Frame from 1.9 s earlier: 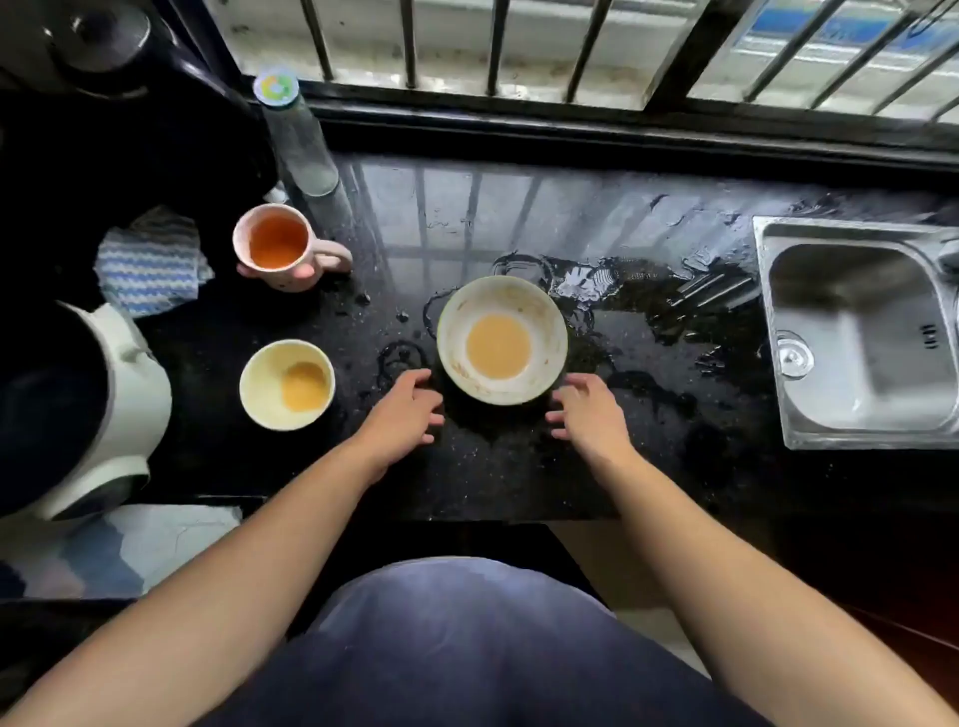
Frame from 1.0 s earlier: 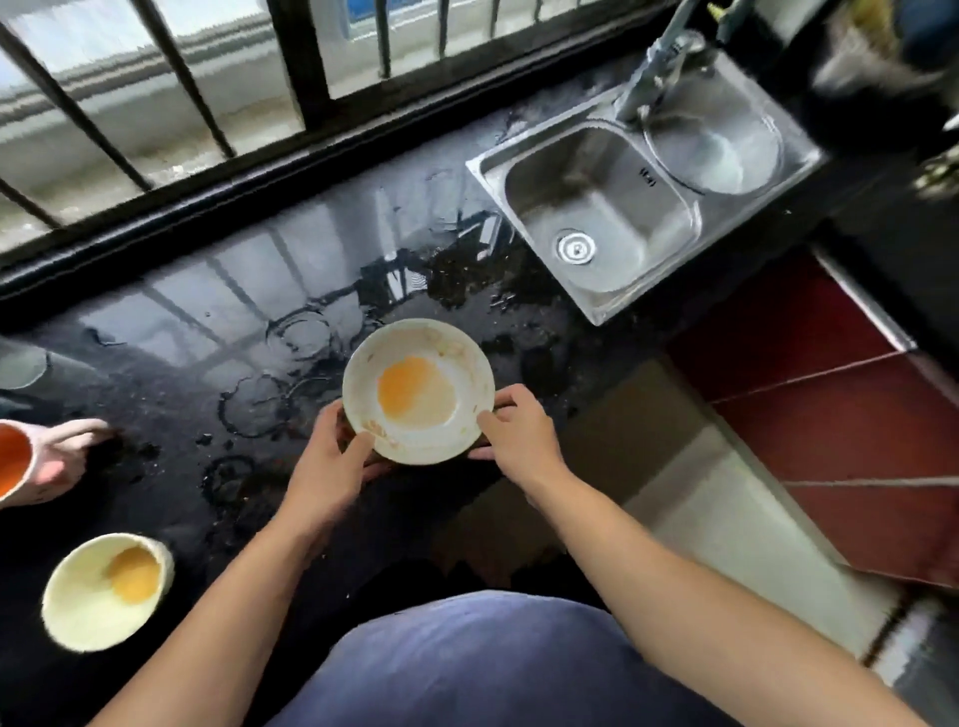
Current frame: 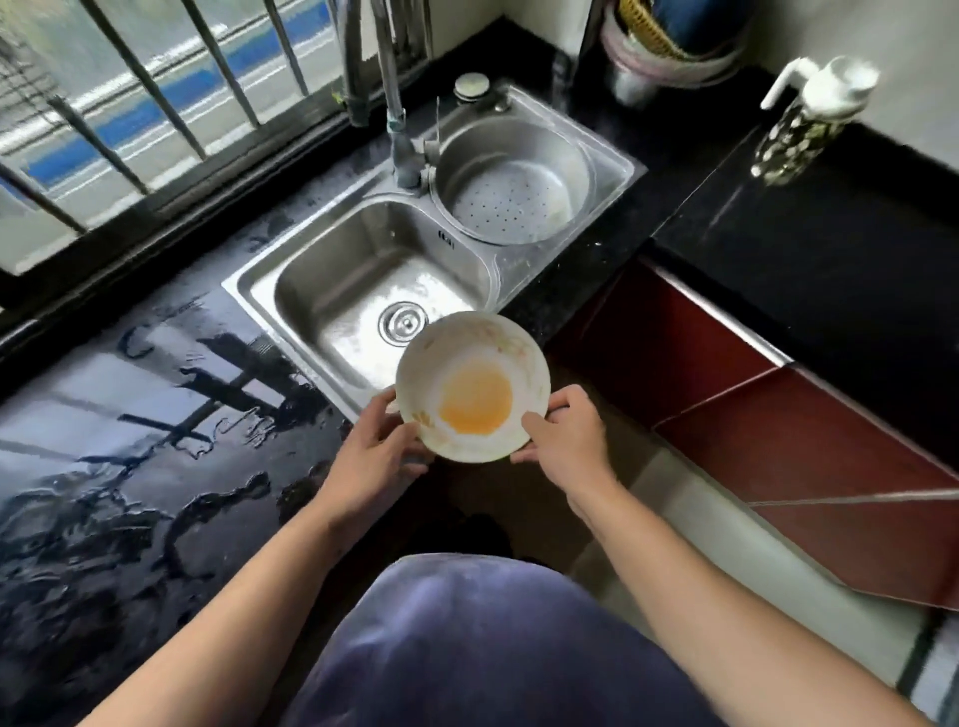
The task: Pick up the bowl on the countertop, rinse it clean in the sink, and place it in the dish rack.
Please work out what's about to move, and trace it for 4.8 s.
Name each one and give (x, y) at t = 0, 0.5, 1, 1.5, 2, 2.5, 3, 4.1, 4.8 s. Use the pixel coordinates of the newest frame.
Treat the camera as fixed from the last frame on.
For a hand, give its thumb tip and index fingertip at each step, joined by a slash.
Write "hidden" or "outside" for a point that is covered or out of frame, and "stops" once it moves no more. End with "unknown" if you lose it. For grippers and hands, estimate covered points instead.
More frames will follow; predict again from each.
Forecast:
white ceramic bowl: (472, 387) (480, 250) (424, 209) (417, 204) (384, 219) (391, 233) stops
left hand: (419, 429)/(425, 394) (449, 283)/(431, 263) (424, 256)/(389, 231) (420, 249)/(377, 230) (386, 254)/(344, 255) (393, 269)/(351, 269) (398, 273)/(358, 272) (402, 273)/(363, 271) (400, 276)/(365, 277)
right hand: (529, 417)/(542, 416) (536, 265)/(544, 256) (443, 107)/(428, 87) (451, 159)/(443, 146) (465, 171)/(436, 155) (452, 209)/(429, 204) (438, 213)/(423, 206) (408, 256)/(406, 277) (401, 259)/(397, 275)

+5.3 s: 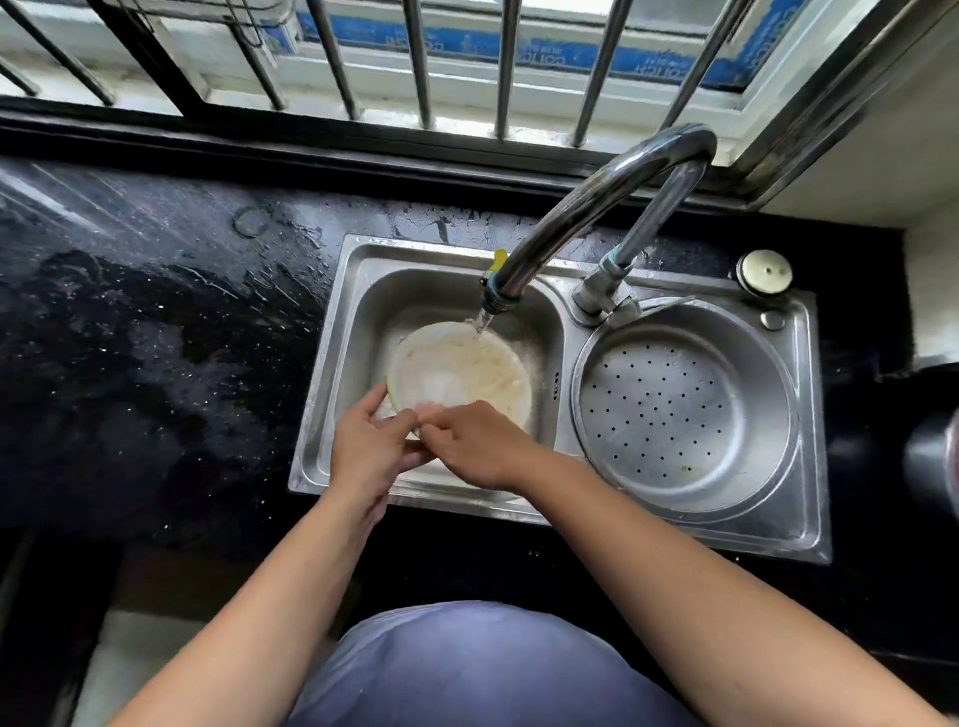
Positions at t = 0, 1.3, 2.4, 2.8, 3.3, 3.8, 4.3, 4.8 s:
white ceramic bowl: (458, 382) (446, 361) (450, 375) (463, 382) (493, 402) (518, 416) (624, 426) (661, 376)
left hand: (418, 420)/(408, 379) (421, 417)/(448, 426) (441, 422)/(456, 416) (429, 441)/(457, 433) (458, 420)/(463, 420) (445, 407)/(479, 397) (537, 445)/(550, 465) (559, 536)/(561, 481)
right hand: (428, 429)/(425, 442) (445, 400)/(447, 405) (640, 293)/(637, 295) (634, 317)/(633, 321) (515, 421)/(515, 363) (571, 401)/(543, 402) (653, 402)/(631, 402) (638, 391)/(632, 399)

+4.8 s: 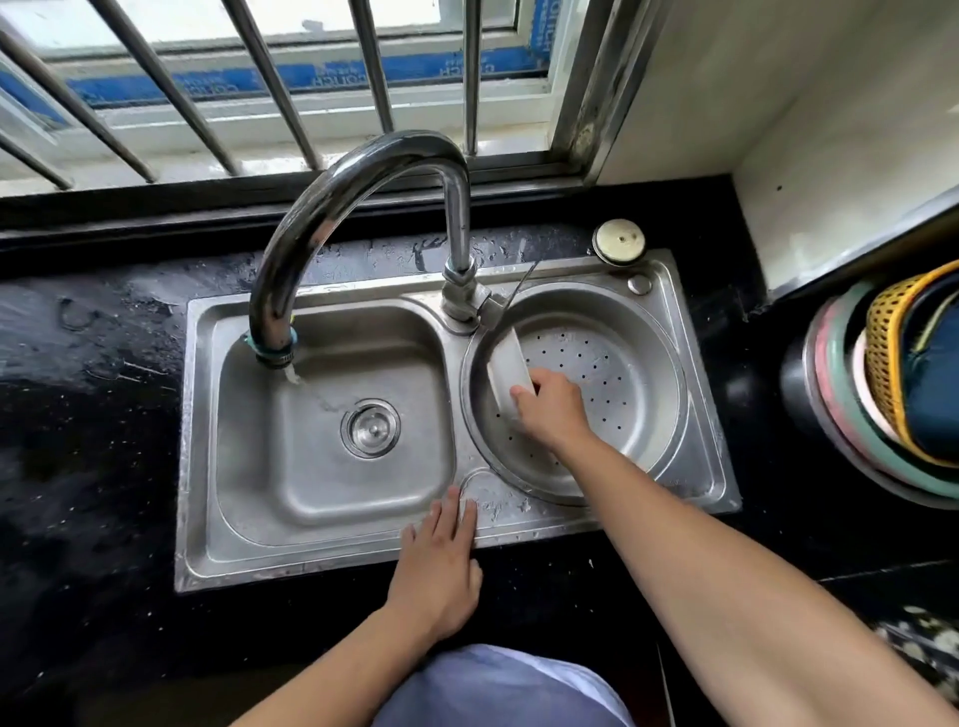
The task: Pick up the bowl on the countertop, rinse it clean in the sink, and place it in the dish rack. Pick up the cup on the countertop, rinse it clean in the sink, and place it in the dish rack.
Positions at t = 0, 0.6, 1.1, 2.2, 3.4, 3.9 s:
white ceramic bowl: (509, 375) (512, 376) (517, 387) (375, 571) hidden hidden
left hand: (473, 557)/(469, 498) (471, 543)/(470, 496) (456, 540)/(469, 501) outside outside outside
right hand: (516, 388)/(513, 398) (486, 396)/(493, 414) (474, 406)/(474, 409) outside outside outside

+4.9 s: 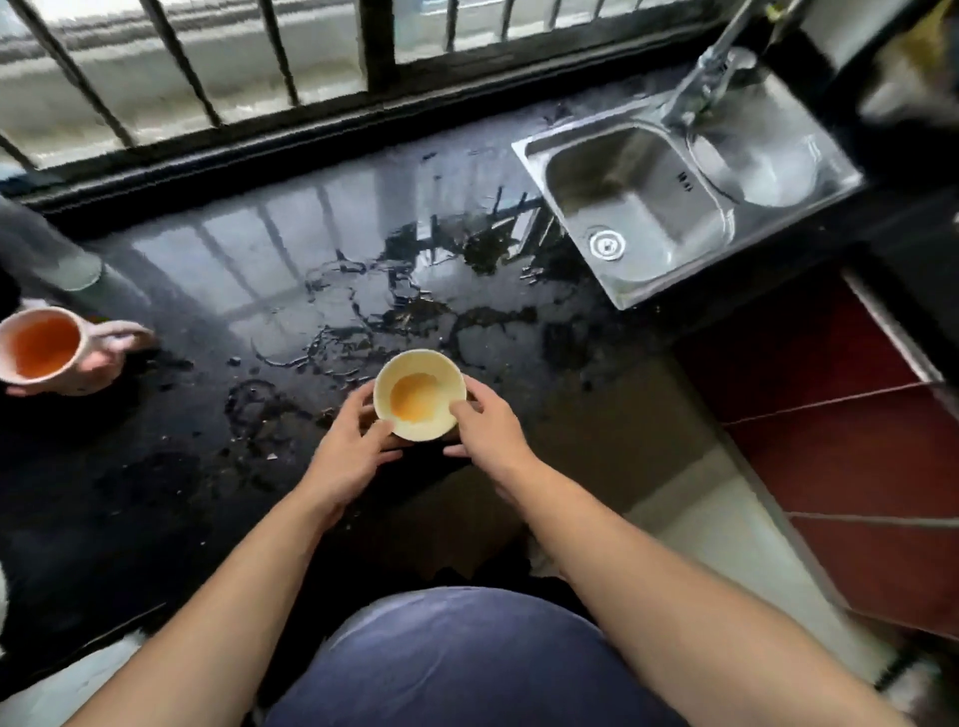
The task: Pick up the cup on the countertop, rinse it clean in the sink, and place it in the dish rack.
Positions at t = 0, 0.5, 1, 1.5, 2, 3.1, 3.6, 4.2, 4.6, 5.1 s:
pale yellow cup: (420, 394) (653, 339) (744, 248) (714, 195) (704, 176) (706, 160) (698, 166) stops
metal faucet lever: (721, 78) (721, 78) (721, 78) (721, 78) (721, 98) stops
left hand: (395, 415)/(389, 379) (633, 351)/(627, 323) (725, 254)/(724, 229) (699, 218)/(702, 183) (708, 191)/(674, 179) (700, 180)/(687, 154) (692, 185)/(665, 174) (691, 188)/(661, 182) (694, 184)/(664, 179) (697, 180)/(661, 179)
right hand: (456, 401)/(452, 373) (686, 351)/(678, 324) (775, 262)/(765, 244) (750, 177)/(741, 177) (734, 103)/(729, 91) (743, 158)/(718, 149) (739, 159)/(714, 149) (733, 166)/(707, 157) (733, 165)/(702, 159) (708, 177)/(707, 188)

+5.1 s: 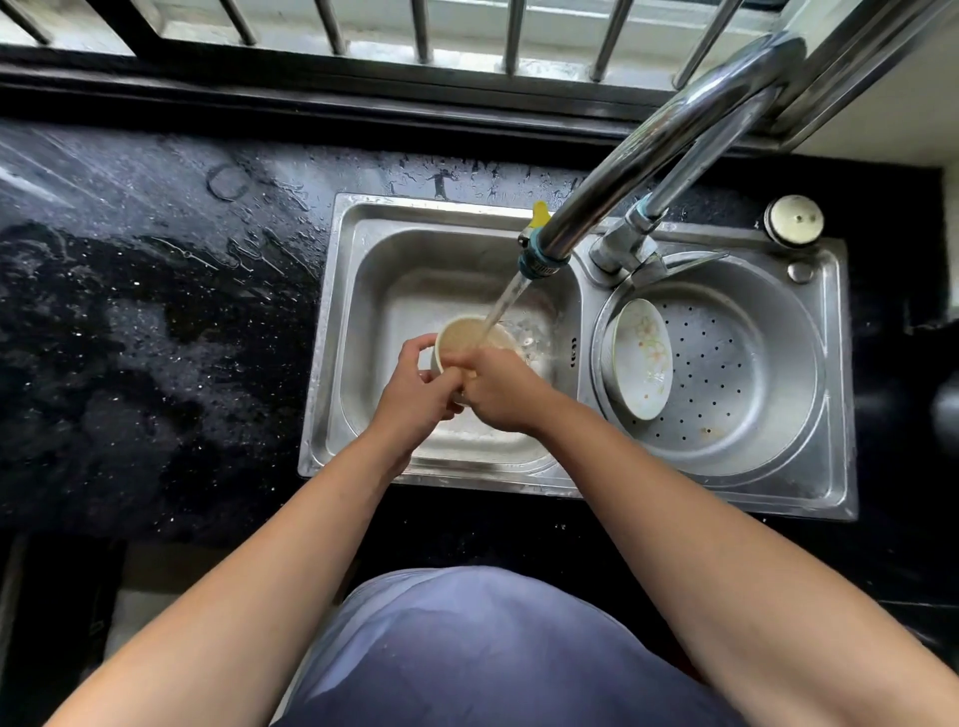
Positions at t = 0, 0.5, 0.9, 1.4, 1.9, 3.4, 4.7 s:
pale yellow cup: (472, 351) (470, 347) (480, 356) (475, 359) (477, 380) (723, 424) (688, 439)
left hand: (460, 376)/(445, 342) (463, 372)/(444, 337) (464, 378)/(452, 342) (459, 360)/(449, 349) (436, 373)/(475, 383) (632, 419)/(641, 424) (617, 502)/(622, 461)
right hand: (464, 384)/(450, 399) (485, 383)/(475, 402) (493, 386)/(491, 403) (480, 387)/(484, 409) (505, 392)/(490, 369) (737, 411)/(735, 426) (677, 434)/(684, 435)

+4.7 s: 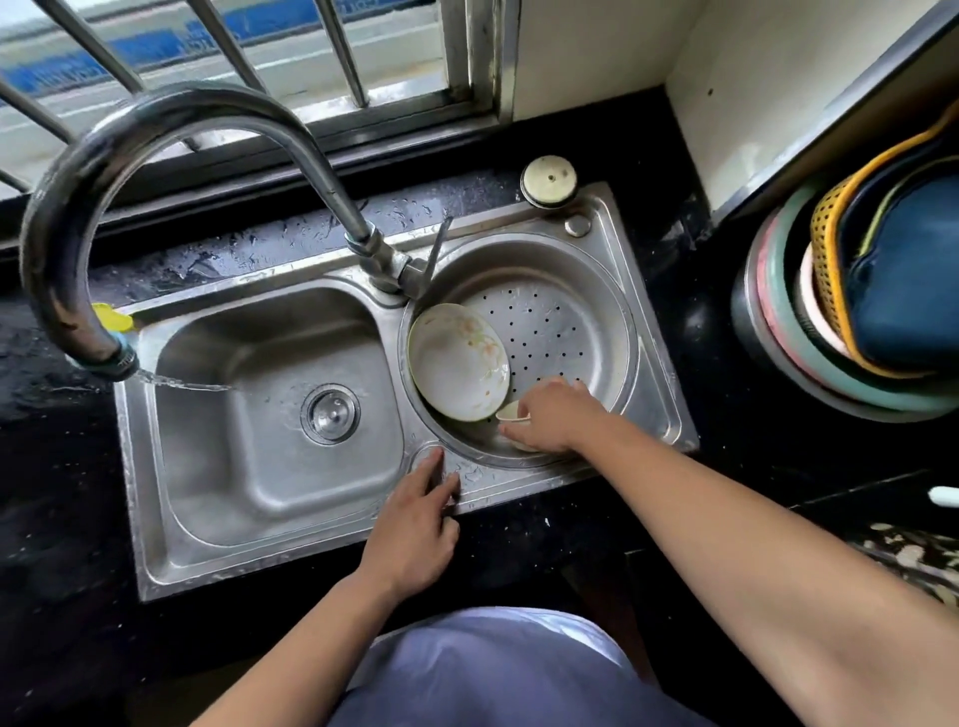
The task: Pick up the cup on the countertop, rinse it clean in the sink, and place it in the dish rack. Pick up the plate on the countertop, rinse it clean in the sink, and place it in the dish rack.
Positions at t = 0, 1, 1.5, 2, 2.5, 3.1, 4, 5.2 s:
small floral-rimmed plate: hidden outside outside outside outside outside outside (276, 486)
left hand: (448, 517)/(456, 471) outside outside outside outside outside outside (206, 511)/(226, 486)
right hand: (499, 425)/(523, 419) outside outside outside outside outside outside (384, 351)/(387, 345)

